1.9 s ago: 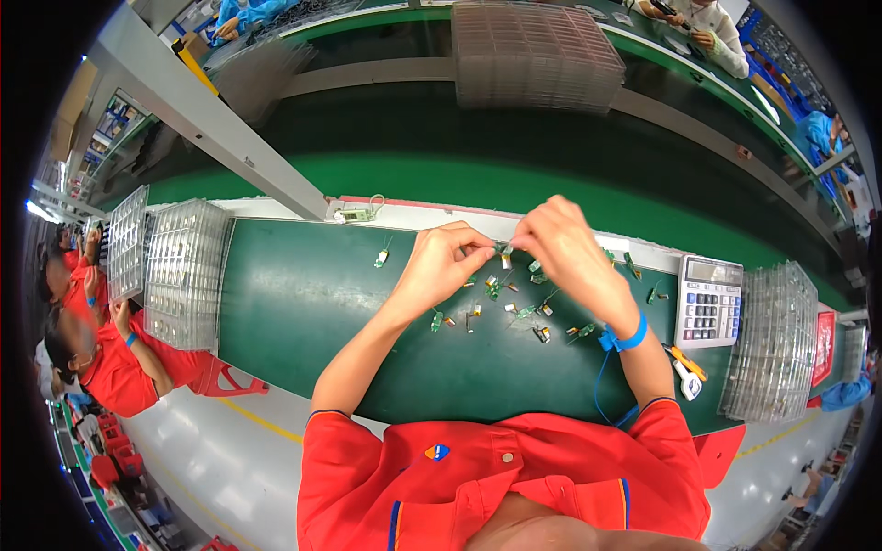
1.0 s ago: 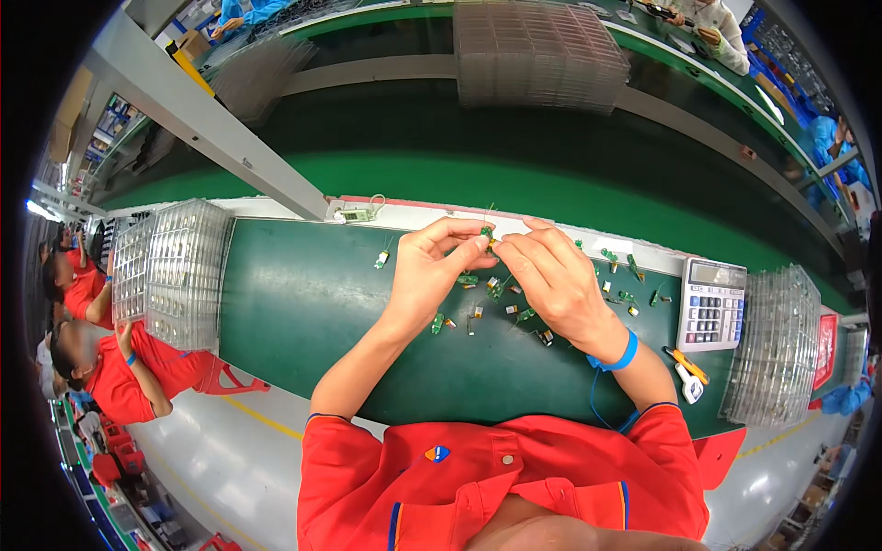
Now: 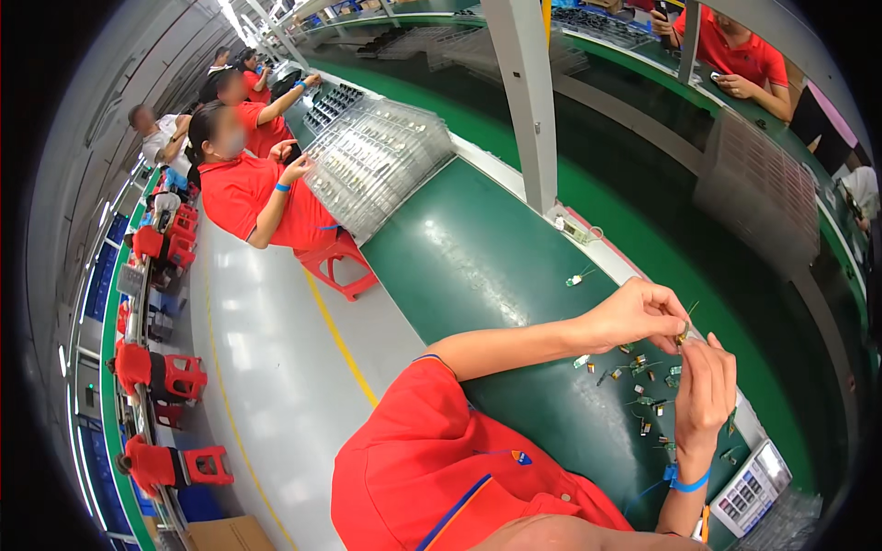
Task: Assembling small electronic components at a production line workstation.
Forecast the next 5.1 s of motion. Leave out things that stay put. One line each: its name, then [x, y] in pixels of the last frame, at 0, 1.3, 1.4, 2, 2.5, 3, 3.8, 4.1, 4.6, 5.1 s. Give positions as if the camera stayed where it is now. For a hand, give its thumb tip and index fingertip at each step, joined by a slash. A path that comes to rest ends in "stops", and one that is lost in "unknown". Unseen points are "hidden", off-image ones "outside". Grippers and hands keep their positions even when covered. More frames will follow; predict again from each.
small green circuit board with battery: [684, 335] [688, 340] [688, 341] [690, 339] [690, 339] [690, 339] [692, 346] stops
left hand: [683, 325]/[684, 326] [668, 340]/[679, 334] [667, 346]/[679, 337] [667, 333]/[675, 323] [668, 339]/[670, 327] [662, 341]/[665, 326] [666, 346]/[671, 333] [664, 351]/[670, 335] [661, 350]/[666, 338] [663, 347]/[678, 336]
right hand: [688, 352]/[691, 344] [679, 358]/[685, 354] [677, 359]/[685, 357] [670, 360]/[696, 344] [674, 358]/[698, 343] [677, 357]/[700, 343] [678, 362]/[701, 348] [674, 365]/[694, 352] [669, 362]/[688, 355] [671, 382]/[686, 354]

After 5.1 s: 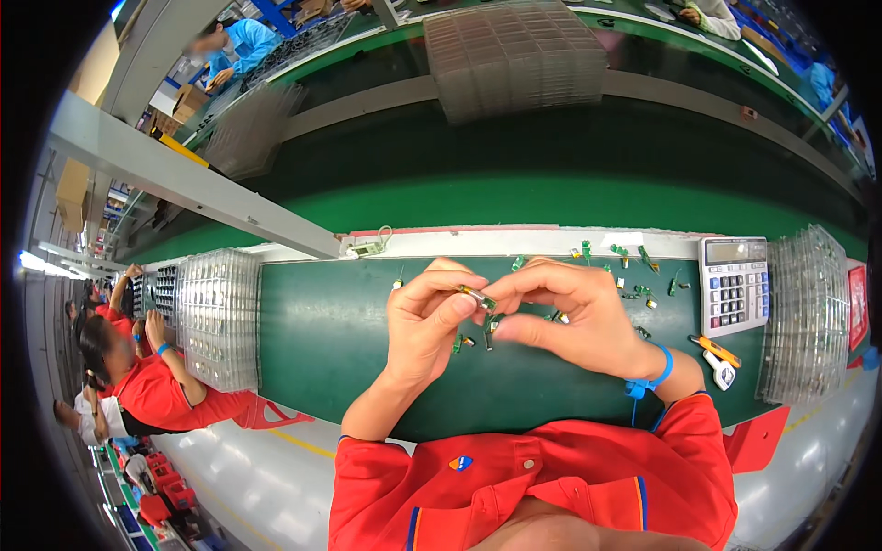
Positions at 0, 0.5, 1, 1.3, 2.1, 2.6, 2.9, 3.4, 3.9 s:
small green circuit board with battery: [478, 298] [488, 284] [449, 260] [372, 295] stops
small green circuit board with battery: hidden hidden [469, 286] [469, 286] [471, 281] [467, 267] [456, 280] [452, 276] [467, 284]
left hand: [468, 306]/[473, 283] [482, 289]/[493, 265] [456, 265]/[461, 246] [372, 287]/[368, 268] [469, 282]/[458, 283] [469, 267]/[465, 259] [457, 273]/[463, 262] [453, 270]/[460, 255] [473, 266]/[479, 258]
right hand: [502, 328]/[492, 294] [499, 290]/[498, 287] [499, 257]/[493, 253] [506, 243]/[508, 240] [490, 284]/[482, 274] [489, 273]/[484, 268] [486, 285]/[476, 273] [483, 279]/[479, 271] [503, 276]/[501, 273]

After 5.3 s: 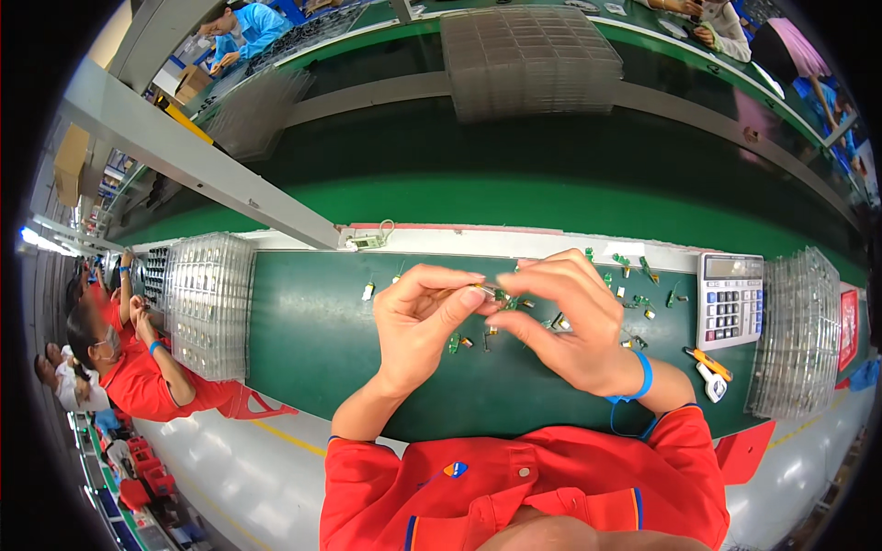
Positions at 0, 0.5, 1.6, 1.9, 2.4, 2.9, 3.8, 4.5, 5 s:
small green circuit board with battery: [496, 293] [496, 305] [511, 287] [515, 282] [522, 307] [521, 295] [363, 293] stops
small green circuit board with battery: [440, 309] [440, 309] [440, 309] [440, 309] [440, 309] [440, 309] [440, 309] [440, 304] [454, 292]
left hand: [476, 300]/[475, 281] [475, 306]/[475, 287] [449, 281]/[451, 286] [503, 290]/[510, 281] [501, 313]/[507, 300] [500, 300]/[508, 297] [360, 295]/[355, 292] [430, 311]/[418, 303] [446, 296]/[454, 289]
right hand: [498, 314]/[509, 291] [503, 317]/[515, 292] [491, 317]/[499, 298] [528, 294]/[538, 269] [520, 309]/[534, 294] [517, 304]/[531, 281] [507, 278]/[500, 260] [457, 300]/[444, 284] [479, 301]/[462, 294]

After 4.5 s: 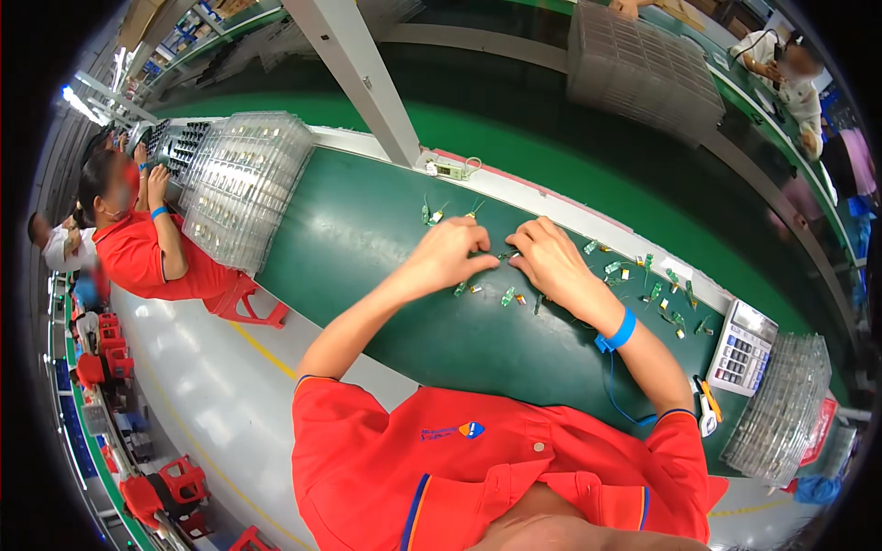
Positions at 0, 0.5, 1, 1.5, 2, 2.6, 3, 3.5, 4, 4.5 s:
small green circuit board with battery: [504, 258] [535, 248] [555, 248] [548, 258] [545, 263] [545, 258] [546, 261] [547, 267] [550, 272] [548, 264]
left hand: [491, 262]/[482, 250] [522, 250]/[529, 247] [547, 254]/[555, 248] [536, 265]/[545, 253] [533, 263]/[543, 248] [534, 262]/[541, 250] [530, 261]/[539, 251] [535, 262]/[542, 258] [535, 272]/[538, 266] [536, 261]/[546, 253]
right hand: [520, 260]/[514, 240] [552, 266]/[544, 252] [573, 270]/[564, 247] [569, 284]/[568, 263] [568, 252]/[547, 279] [568, 285]/[564, 260] [572, 284]/[568, 258] [560, 296]/[564, 270] [565, 290]/[570, 274] [559, 271]/[563, 267]

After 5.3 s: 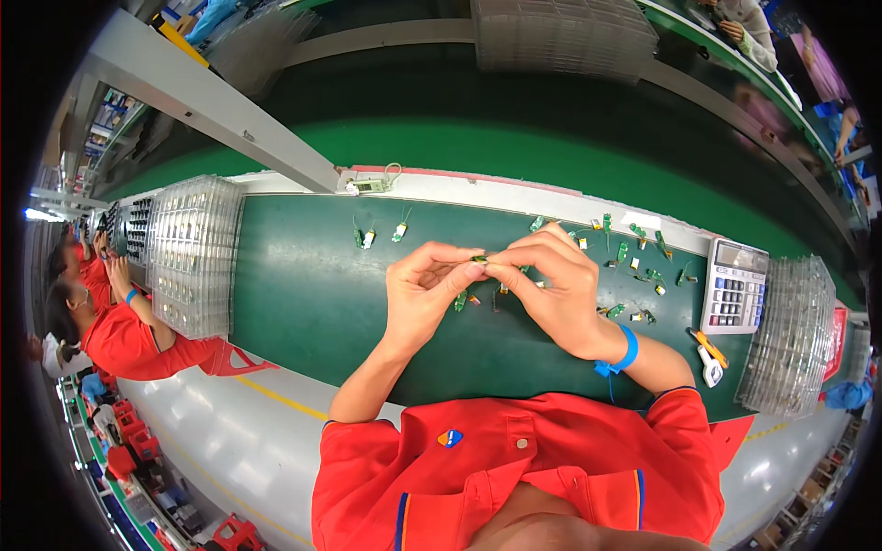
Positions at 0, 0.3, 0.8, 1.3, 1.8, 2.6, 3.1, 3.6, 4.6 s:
clear plastic compartment tray: [565, 15] [565, 15] [565, 15] [565, 15] [565, 15] [565, 15] [565, 15] [565, 15] outside
left hand: [474, 270]/[475, 255] [463, 262]/[468, 256] [466, 268]/[466, 256] [460, 273]/[456, 262] [460, 261]/[459, 241] [456, 271]/[460, 260] [456, 267]/[457, 261] [461, 14]/[458, 22] outside
right hand: [496, 270]/[500, 263] [490, 280]/[497, 258] [493, 276]/[495, 258] [488, 272]/[488, 257] [484, 272]/[486, 249] [491, 270]/[484, 249] [495, 270]/[494, 265] [654, 63]/[651, 58] [674, 46]/[671, 43]

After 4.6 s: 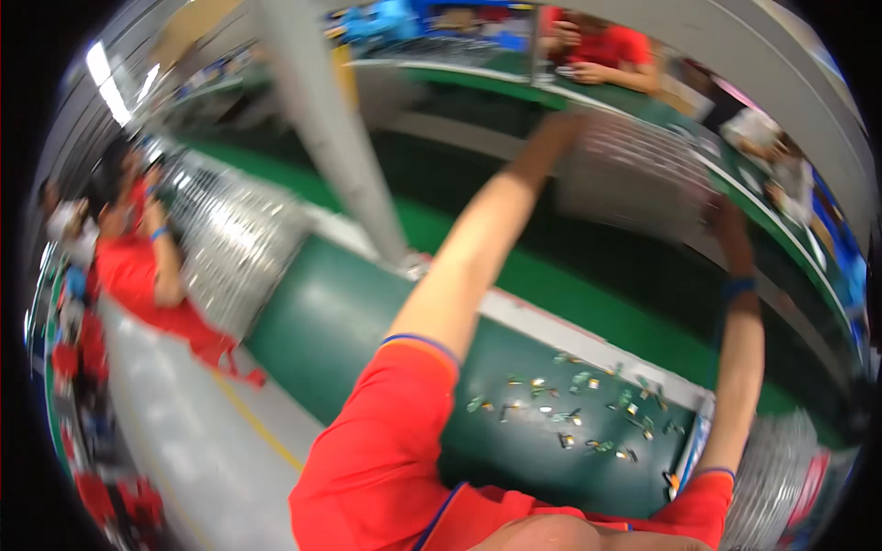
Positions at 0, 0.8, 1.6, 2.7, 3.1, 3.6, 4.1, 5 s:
small green circuit board with battery: hidden hidden hidden [337, 274] [328, 294] [309, 292] [331, 307] [331, 307]
small green circuit board with battery: hidden [772, 324] [363, 315] [370, 321] stops
small green circuit board with battery: [433, 326] [433, 326] [433, 326] [433, 326] [433, 326] [433, 326] [433, 326] [316, 289]
clear plastic compartment tray: [641, 156] [524, 427] [296, 369] stops
left hand: [608, 119]/[601, 132] [401, 424]/[420, 419] [247, 413]/[247, 409] [338, 286]/[332, 284] [329, 300]/[322, 297] [307, 295]/[299, 290] [416, 329]/[401, 318] [317, 286]/[304, 284]
right hand: [726, 210]/[724, 205] [773, 308]/[763, 283] [361, 302]/[368, 303] [431, 293]/[437, 287] [449, 308]/[451, 302] [356, 315]/[351, 310] [473, 321]/[473, 314] [454, 402]/[449, 393]

